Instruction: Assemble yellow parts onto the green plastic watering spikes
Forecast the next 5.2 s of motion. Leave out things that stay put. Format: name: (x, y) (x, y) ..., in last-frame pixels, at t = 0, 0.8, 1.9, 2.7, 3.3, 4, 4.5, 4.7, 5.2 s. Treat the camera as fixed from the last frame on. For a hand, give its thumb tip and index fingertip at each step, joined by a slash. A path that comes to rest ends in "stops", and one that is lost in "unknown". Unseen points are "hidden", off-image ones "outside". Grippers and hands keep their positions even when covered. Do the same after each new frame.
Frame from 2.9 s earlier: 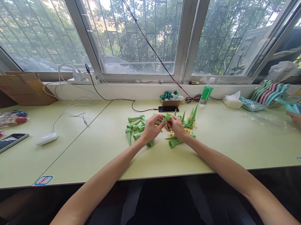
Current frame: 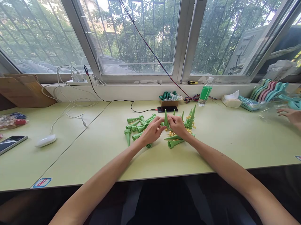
left hand: (166, 127)/(169, 121) (163, 125)/(169, 120) (163, 119)/(161, 129) (166, 122)/(161, 129) (166, 125)/(162, 126) (165, 125)/(163, 124) (164, 125)/(167, 120) (163, 124)/(167, 119) (161, 123)/(161, 120)

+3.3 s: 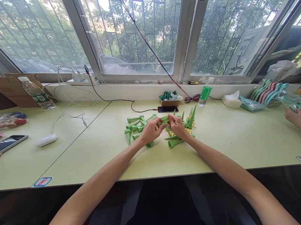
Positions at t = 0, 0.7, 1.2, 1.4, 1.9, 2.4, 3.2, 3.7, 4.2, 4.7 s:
green plastic watering spike: (166, 123) (165, 122) (166, 121) (166, 121) (161, 119) (161, 120) (161, 121) (161, 123) (161, 123) (162, 118)
left hand: (166, 125)/(162, 126) (165, 125)/(164, 124) (164, 125)/(168, 120) (163, 124)/(168, 119) (161, 122)/(161, 120) (162, 116)/(160, 129) (160, 115)/(162, 127) (162, 117)/(164, 124) (163, 119)/(162, 124) (165, 122)/(164, 125)

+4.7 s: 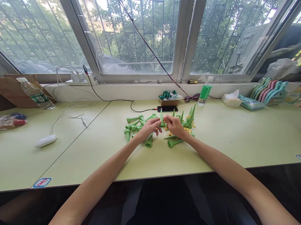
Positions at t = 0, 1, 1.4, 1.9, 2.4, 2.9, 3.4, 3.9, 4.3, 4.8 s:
left hand: (164, 121)/(163, 124) (164, 123)/(165, 122) (163, 123)/(165, 121) (162, 123)/(166, 119) (162, 123)/(166, 118) (162, 124)/(164, 123) (163, 125)/(163, 123) (161, 126)/(161, 124) (160, 125)/(158, 127) (160, 126)/(159, 128)

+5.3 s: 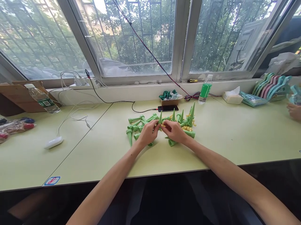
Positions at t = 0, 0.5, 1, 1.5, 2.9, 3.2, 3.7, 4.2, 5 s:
green plastic watering spike: (160, 120) (161, 121) (160, 123) (160, 127) (160, 130) stops
left hand: (160, 125)/(160, 127) (160, 126)/(160, 129) (159, 127)/(159, 128) (160, 130)/(158, 131) (155, 128)/(160, 123) (156, 130)/(160, 128) (156, 132)/(161, 127) (156, 131)/(158, 131) (156, 128)/(159, 127)

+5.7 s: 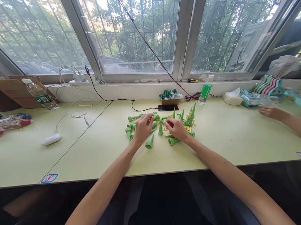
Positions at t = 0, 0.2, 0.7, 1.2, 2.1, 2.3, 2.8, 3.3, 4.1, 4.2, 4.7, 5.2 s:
green plastic watering spike: (160, 129) (160, 129) (160, 129) (160, 129) (160, 129) (160, 129) (160, 129) (161, 128) (155, 120) stops
left hand: (153, 118)/(155, 117) (155, 119)/(157, 116) (159, 124)/(166, 121) (160, 124)/(163, 123) (158, 120)/(158, 123) (156, 119)/(155, 121) (162, 124)/(160, 122) (162, 130)/(159, 132) (159, 122)/(158, 124) stops

